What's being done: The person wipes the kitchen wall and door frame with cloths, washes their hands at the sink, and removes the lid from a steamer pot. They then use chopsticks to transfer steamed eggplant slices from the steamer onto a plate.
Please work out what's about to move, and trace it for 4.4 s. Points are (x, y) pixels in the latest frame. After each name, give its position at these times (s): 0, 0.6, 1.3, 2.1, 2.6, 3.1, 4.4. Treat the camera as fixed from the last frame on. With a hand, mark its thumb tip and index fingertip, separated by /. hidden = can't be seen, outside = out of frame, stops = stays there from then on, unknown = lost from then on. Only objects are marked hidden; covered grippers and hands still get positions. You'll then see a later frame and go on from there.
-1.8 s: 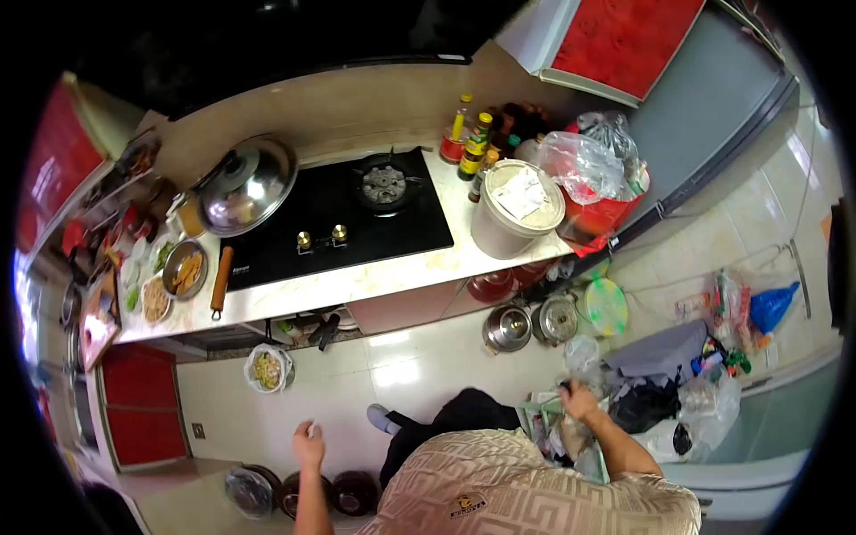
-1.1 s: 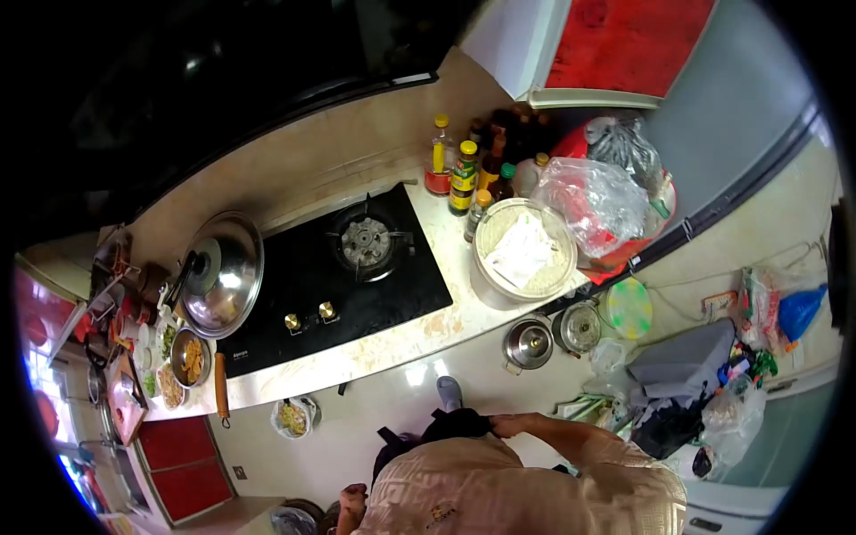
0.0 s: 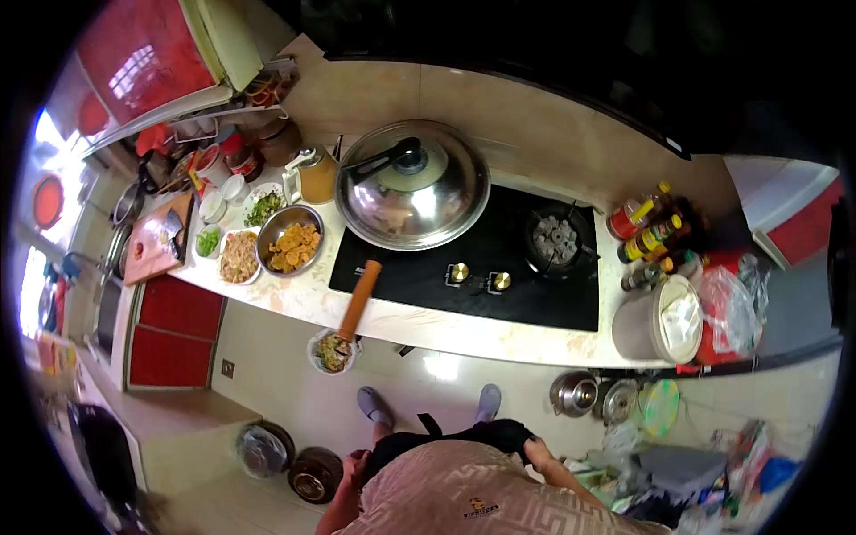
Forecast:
left hand: (368, 452)/(367, 453) (310, 446)/(315, 449) (245, 478)/(224, 471) (122, 413)/(112, 405) (102, 393)/(89, 379) (94, 294)/(86, 279) (106, 277)/(103, 255)
right hand: (520, 440)/(522, 440) (478, 453)/(484, 446) (545, 396)/(545, 392) (149, 310)/(152, 277) (119, 289)/(117, 260) (70, 362)/(62, 354) (71, 297)/(71, 279)

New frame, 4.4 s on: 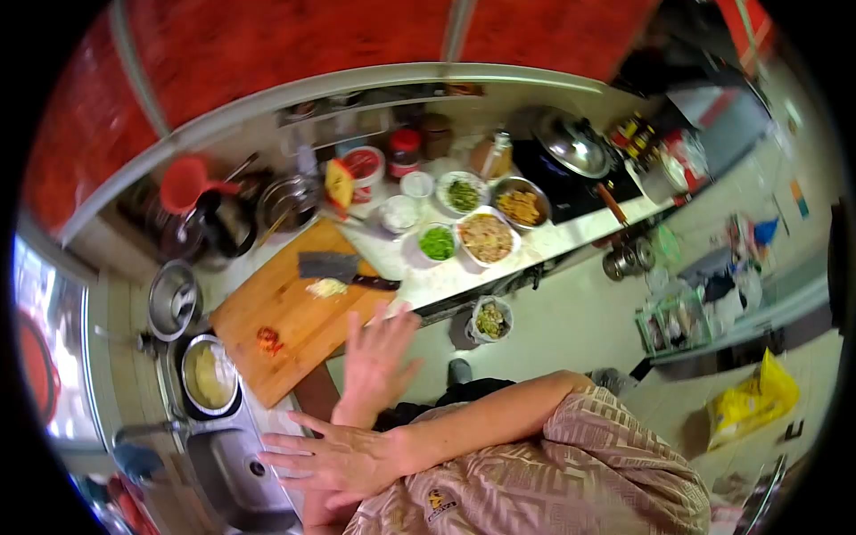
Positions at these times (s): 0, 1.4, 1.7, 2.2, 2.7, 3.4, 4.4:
left hand: (382, 353)/(369, 314) (626, 209)/(629, 194) (684, 273)/(688, 264) (717, 280)/(722, 273) (725, 194)/(727, 191) (735, 225)/(738, 222) (735, 255)/(738, 251)
right hand: (325, 472)/(284, 441) (702, 283)/(707, 281) (700, 256)/(703, 242) (730, 246)/(729, 240) (768, 288)/(765, 294) (761, 305)/(763, 313) (747, 255)/(751, 254)

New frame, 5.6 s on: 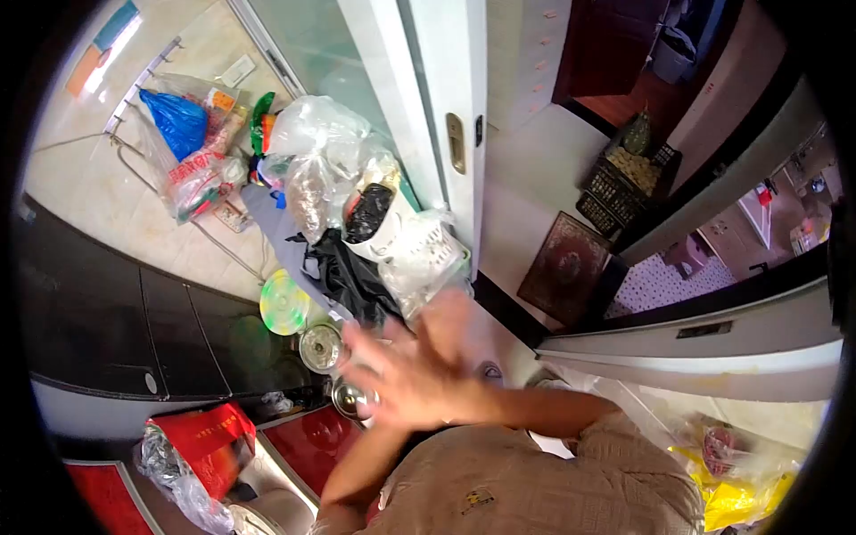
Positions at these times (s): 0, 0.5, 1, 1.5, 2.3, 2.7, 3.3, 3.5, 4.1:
left hand: (448, 328)/(433, 300) (267, 183)/(251, 158) (416, 252)/(424, 212) outside outside unknown
right hand: (377, 386)/(362, 340) (611, 300)/(654, 284) (590, 497)/(625, 508) outside unknown

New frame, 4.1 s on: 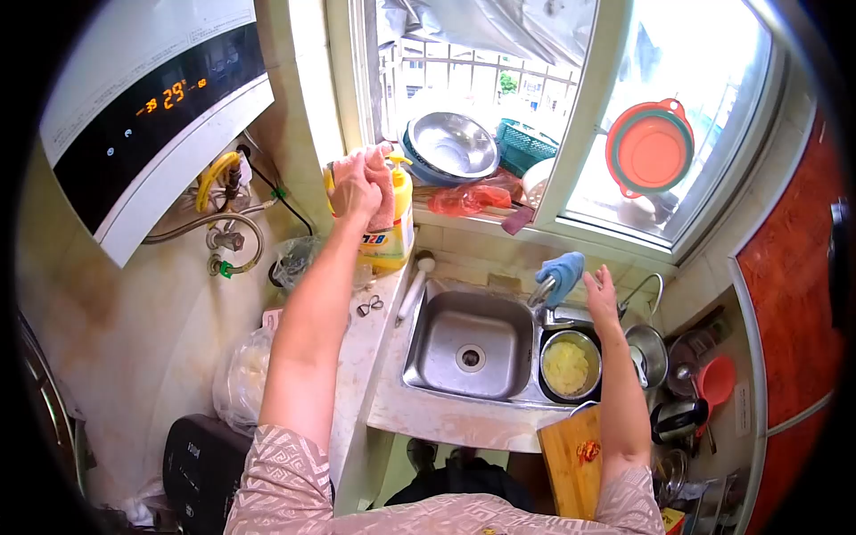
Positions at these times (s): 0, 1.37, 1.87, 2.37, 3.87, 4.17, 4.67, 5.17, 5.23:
pink cloth: (370, 183) outside hidden hidden hidden hidden hidden hidden hidden
blue cloth: (560, 276) outside hidden hidden hidden hidden hidden hidden hidden
left hand: (371, 175)/(362, 153) outside unknown
right hand: (589, 273)/(599, 267) outside unknown

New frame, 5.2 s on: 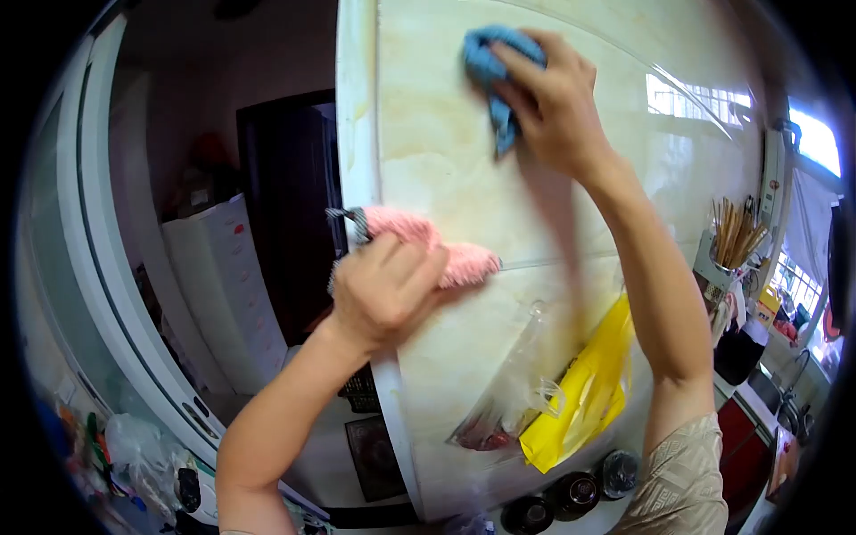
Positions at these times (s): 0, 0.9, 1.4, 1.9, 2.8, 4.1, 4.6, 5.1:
pink cloth: (417, 242) (476, 76) (424, 299) (371, 386) (421, 350) outside (529, 181) (487, 147)
blue cloth: (499, 67) (585, 110) (536, 225) (476, 291) (435, 207) (629, 75) outside outside
left hand: (436, 286)/(440, 253) (482, 110)/(481, 78) (426, 314)/(436, 299) (390, 401)/(384, 381) (440, 366)/(436, 345) outside (545, 221)/(553, 207) (505, 184)/(503, 176)
right hand: (484, 111)/(473, 86) (580, 139)/(582, 112) (549, 243)/(547, 222) (488, 317)/(476, 301) (457, 210)/(458, 204) (629, 82)/(635, 63) outside outside

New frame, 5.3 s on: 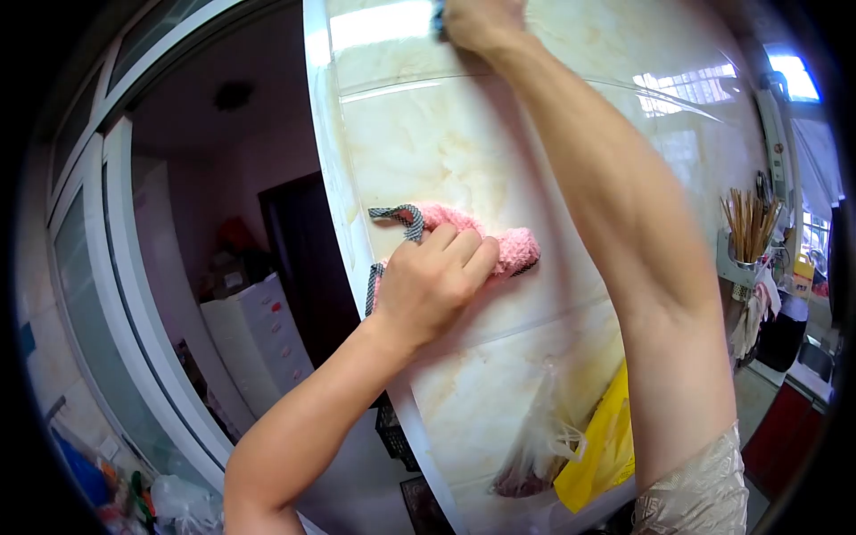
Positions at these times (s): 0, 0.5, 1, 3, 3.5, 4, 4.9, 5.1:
pink cloth: (457, 235) (458, 237) (459, 238) hidden (229, 493) (217, 514) (129, 249) (142, 281)
blue cloth: (440, 19) (462, 20) (603, 60) hidden (201, 377) (124, 282) (149, 240) (149, 261)
right hand: (448, 3)/(447, 10) (471, 2)/outside (602, 65)/(598, 53) unknown

